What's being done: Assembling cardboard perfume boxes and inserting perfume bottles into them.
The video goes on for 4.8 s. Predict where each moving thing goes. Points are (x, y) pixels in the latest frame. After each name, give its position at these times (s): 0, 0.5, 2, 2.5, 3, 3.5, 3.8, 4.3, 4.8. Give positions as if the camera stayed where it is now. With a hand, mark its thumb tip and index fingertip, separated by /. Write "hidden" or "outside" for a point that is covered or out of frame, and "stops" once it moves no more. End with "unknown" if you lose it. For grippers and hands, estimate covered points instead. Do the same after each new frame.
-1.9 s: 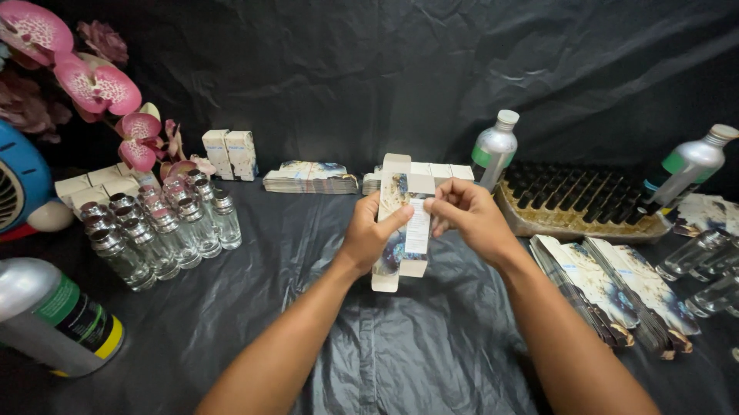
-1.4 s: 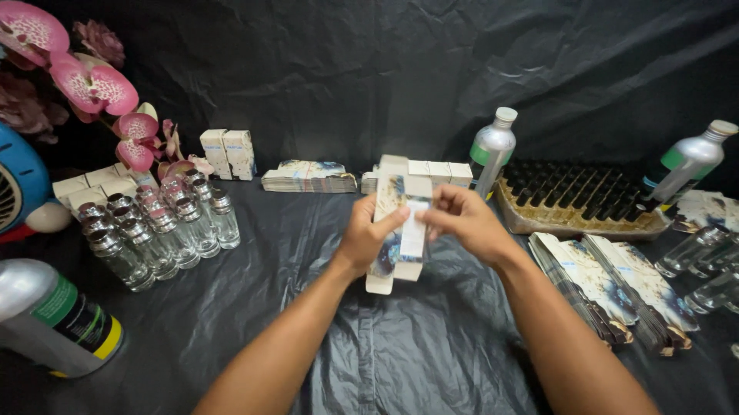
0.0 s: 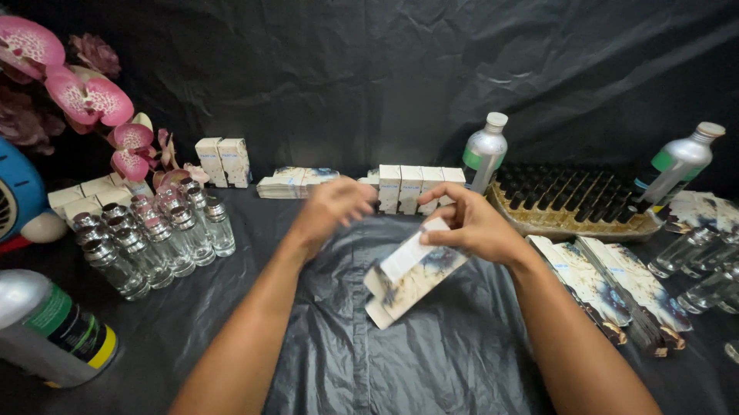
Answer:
cream and blue cardboard perfume box: (416, 267) (400, 238) (396, 242) (396, 243) (389, 234) (398, 234) (399, 234) (407, 239) (410, 246)
left hand: (366, 192)/(370, 196) (410, 232)/(405, 218) (406, 221)/(399, 227) (407, 223)/(399, 230) (393, 217)/(386, 223) (408, 234)/(401, 207) (415, 243)/(395, 203) (418, 254)/(397, 205) (419, 263)/(398, 211)
right hand: (420, 246)/(416, 204) (415, 204)/(419, 201) (408, 218)/(412, 225) (414, 210)/(417, 220) (405, 248)/(407, 252) (413, 218)/(409, 218) (414, 221)/(407, 215) (411, 165)/(408, 180) (404, 191)/(404, 191)

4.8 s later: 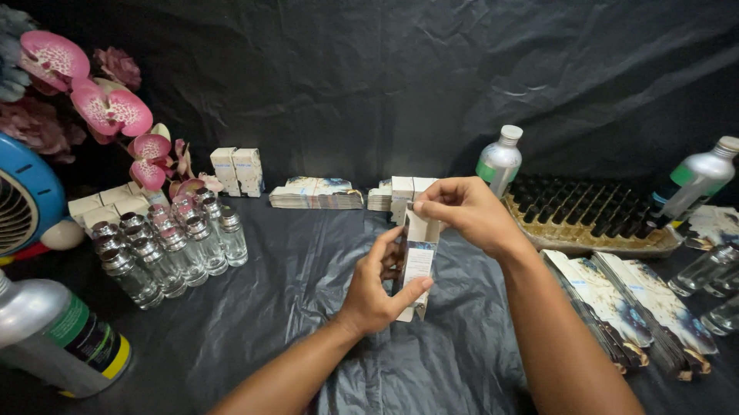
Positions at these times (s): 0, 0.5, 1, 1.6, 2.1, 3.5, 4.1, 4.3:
left hand: (428, 282)/(406, 227) (428, 281)/(402, 226) (429, 282)/(402, 227) (427, 280)/(400, 226) (427, 277)/(399, 221) (428, 279)/(401, 222) (426, 281)/(397, 222) (423, 278)/(393, 218)
right hand: (413, 207)/(412, 207) (408, 210)/(409, 208) (409, 209)/(410, 210) (416, 207)/(411, 205) (416, 204)/(412, 202) (409, 208)/(410, 207) (413, 207)/(407, 201) (422, 194)/(412, 193)

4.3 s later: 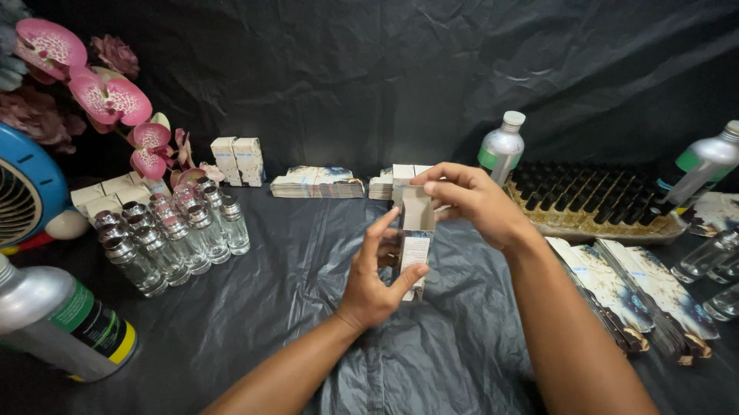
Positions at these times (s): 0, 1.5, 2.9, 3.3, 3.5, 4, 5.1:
cream and blue cardboard perfume box: (415, 251) (408, 257) (422, 244) (457, 245) (484, 245) (530, 248) (406, 248)
left hand: (424, 268)/(393, 209) (416, 259)/(393, 220) (426, 273)/(420, 243) (465, 269)/(449, 233) (490, 267)/(475, 227) (537, 269)/(524, 238) (412, 265)/(401, 231)
right hand: (422, 185)/(413, 184) (407, 220)/(408, 217) (415, 244)/(409, 178) (495, 175)/(494, 176) (556, 188)/(557, 184) (608, 218)/(600, 212) (419, 205)/(419, 192)

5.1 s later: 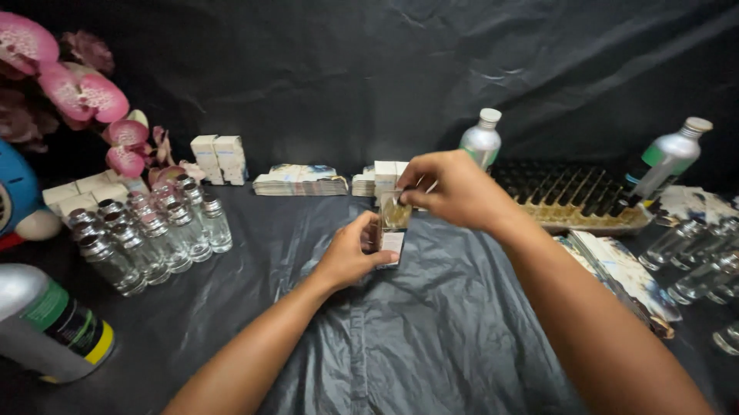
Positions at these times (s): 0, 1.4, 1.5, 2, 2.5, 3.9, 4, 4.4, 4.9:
left hand: (397, 259)/(386, 226) (393, 257)/(374, 213) (393, 259)/(375, 213) (392, 258)/(373, 212) (395, 260)/(386, 215) (397, 262)/(398, 222) stops
right hand: (403, 199)/(403, 187) (397, 215)/(399, 203) (394, 218)/(398, 208) (384, 221)/(414, 207) (383, 223)/(386, 192) (381, 199)/(382, 196) stops

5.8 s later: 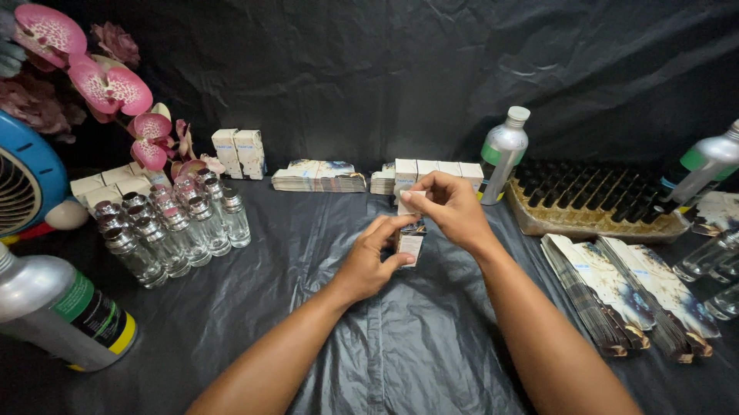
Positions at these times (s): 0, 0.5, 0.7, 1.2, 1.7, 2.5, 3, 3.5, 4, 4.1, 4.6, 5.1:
cream and blue cardboard perfume box: (410, 242) (410, 243) (410, 243) (410, 243) (410, 242) (407, 241) (402, 238) (401, 239) (365, 185) (368, 181) (384, 182) (386, 181)
left hand: (417, 257)/(418, 218) (418, 258)/(420, 218) (418, 257)/(420, 217) (418, 258)/(420, 218) (417, 257)/(419, 218) (414, 255)/(395, 217) (407, 250)/(391, 216) (417, 255)/(392, 218) (373, 194)/(363, 157) (375, 190)/(367, 155) (388, 189)/(384, 159) (390, 188)/(385, 159)
right hand: (404, 197)/(405, 191) (406, 198)/(408, 193) (412, 193)/(407, 189) (412, 193)/(409, 189) (416, 196)/(411, 189) (411, 230)/(413, 223) (414, 243)/(402, 227) (416, 242)/(411, 223) (446, 204)/(435, 163) (446, 207)/(433, 160) (445, 214)/(434, 166) (445, 214)/(434, 166)

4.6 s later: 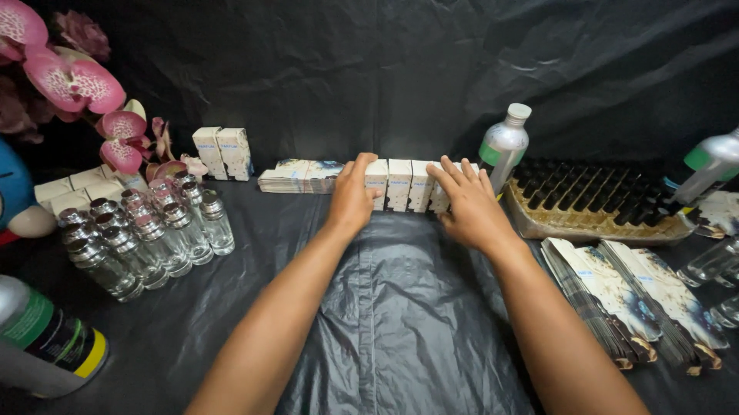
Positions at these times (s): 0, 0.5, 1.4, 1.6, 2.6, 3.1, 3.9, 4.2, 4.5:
flat cream and blue perfume carton: (605, 288) (605, 288) (605, 288) (605, 288) (605, 288) (604, 287) (604, 287) (620, 264) (614, 229)
left hand: (381, 192)/(376, 159) (384, 191)/(378, 159) (463, 197)/(451, 186) (535, 246)/(532, 237) (564, 274)/(567, 275) (566, 275)/(568, 278) (568, 273)/(571, 275) (599, 255)/(589, 271) (608, 226)/(592, 229)
right hand: (442, 218)/(430, 167) (442, 219)/(430, 167) (529, 215)/(527, 208) (581, 255)/(580, 250) (587, 294)/(595, 288) (601, 290)/(597, 292) (598, 294)/(593, 290) (628, 270)/(633, 276) (600, 264)/(613, 268)

